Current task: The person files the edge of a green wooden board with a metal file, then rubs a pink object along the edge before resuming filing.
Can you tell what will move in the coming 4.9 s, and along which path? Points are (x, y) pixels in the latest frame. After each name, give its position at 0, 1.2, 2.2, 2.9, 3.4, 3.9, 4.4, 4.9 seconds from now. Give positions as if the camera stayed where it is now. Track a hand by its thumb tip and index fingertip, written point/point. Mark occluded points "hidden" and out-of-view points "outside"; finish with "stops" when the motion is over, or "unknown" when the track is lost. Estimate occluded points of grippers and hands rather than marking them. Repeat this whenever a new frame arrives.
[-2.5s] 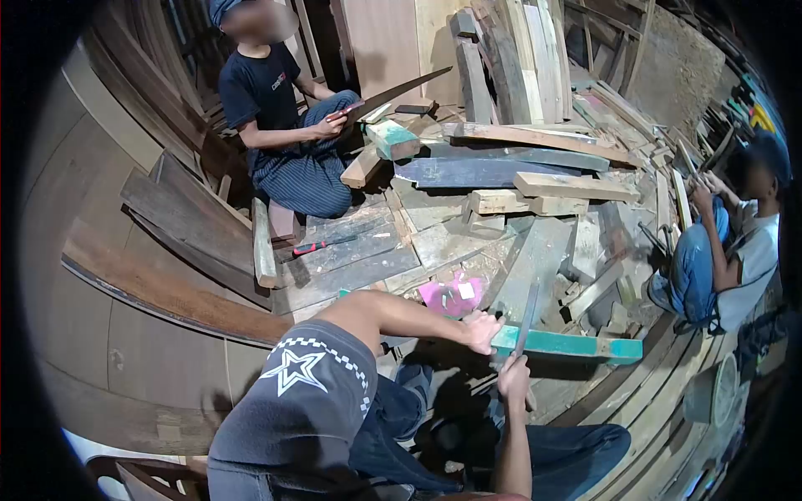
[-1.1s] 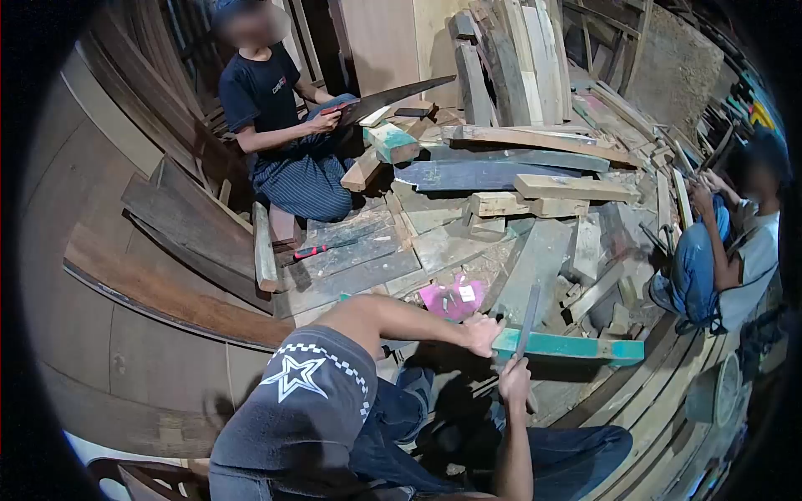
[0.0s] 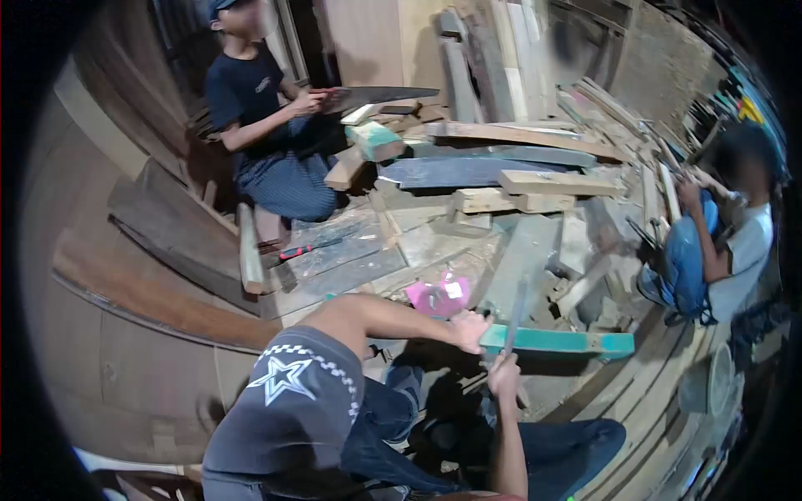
flat metal file: (514, 323) (514, 328) (506, 338) (511, 328) (511, 331) (506, 339) stops
right hand: (501, 353)/(506, 361) (503, 354)/(505, 364) (495, 370)/(501, 378) (502, 359)/(505, 369) (499, 365)/(506, 373) (496, 373)/(502, 380) stops

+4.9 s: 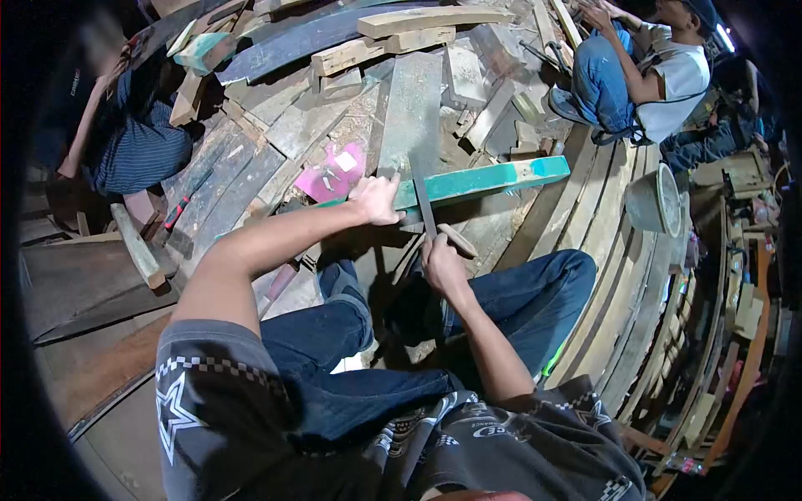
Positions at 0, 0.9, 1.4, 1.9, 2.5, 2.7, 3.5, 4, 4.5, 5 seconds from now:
flat metal file: (422, 199) (424, 180) (428, 177) (429, 178) (427, 186) (425, 201) (425, 178) (429, 178) (429, 173) (432, 166)
right hand: (426, 240)/(438, 246) (426, 222)/(437, 228) (429, 215)/(440, 224) (430, 217)/(440, 227) (427, 228)/(437, 232) (428, 241)/(438, 243) (428, 219)/(439, 226) (431, 215)/(441, 224) (430, 211)/(440, 220) (435, 207)/(444, 215)

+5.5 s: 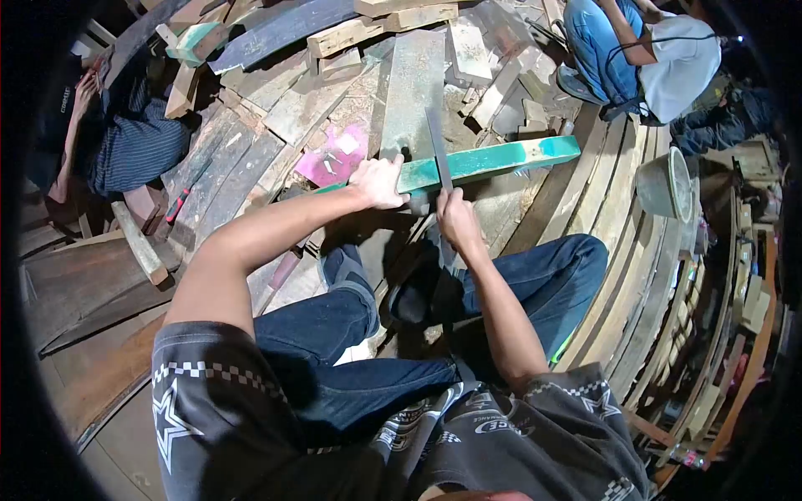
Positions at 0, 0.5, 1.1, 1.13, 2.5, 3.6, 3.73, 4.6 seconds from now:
left hand: (404, 197)/(393, 162) (405, 198)/(394, 162) (403, 197)/(394, 162) (404, 198)/(394, 163) (408, 201)/(393, 163) (344, 160)/(335, 146) (323, 151)/(328, 141) (335, 164)/(342, 149)

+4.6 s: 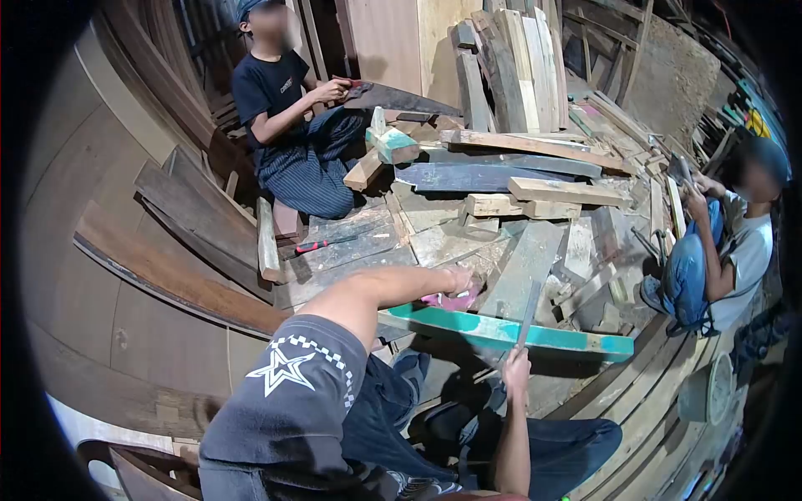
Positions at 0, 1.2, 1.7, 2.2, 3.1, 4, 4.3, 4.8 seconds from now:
left hand: (451, 296)/(460, 289) (479, 291)/(481, 286) (481, 292)/(483, 288) stops

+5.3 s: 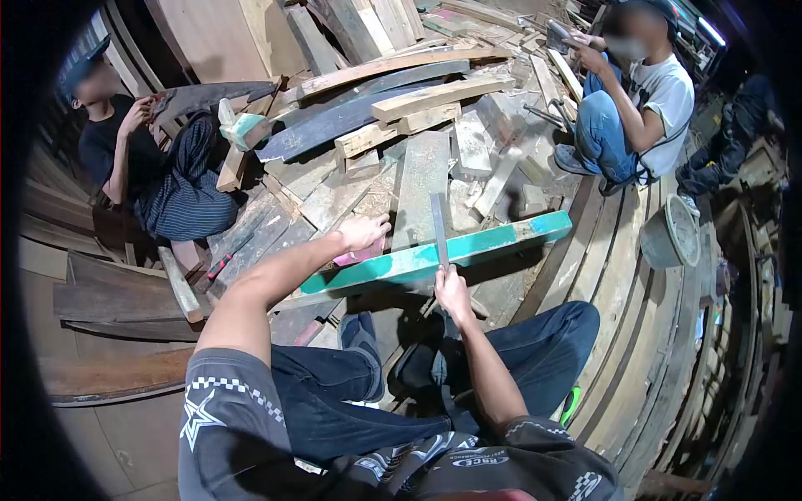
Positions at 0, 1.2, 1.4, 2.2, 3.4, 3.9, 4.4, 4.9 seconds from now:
green painted wooden board: (424, 258) (424, 258) (424, 258) (420, 260) (407, 256) (409, 248) stops
flat metal file: (440, 234) (440, 236) (440, 235) (440, 234) (417, 239) (433, 222) (401, 241) (444, 236)
left hand: (376, 234)/(384, 226) (382, 238)/(387, 230) (381, 239)/(388, 232) (385, 282)/(386, 258) (382, 279)/(368, 251) (375, 267)/(379, 227) (366, 270)/(365, 232) (357, 270)/(356, 241)
right hand: (440, 268)/(446, 275) (440, 268)/(446, 276) (441, 268)/(446, 276) (440, 266)/(444, 275) (428, 267)/(424, 278) (432, 260)/(432, 271) (410, 276)/(411, 285) (444, 266)/(454, 256)

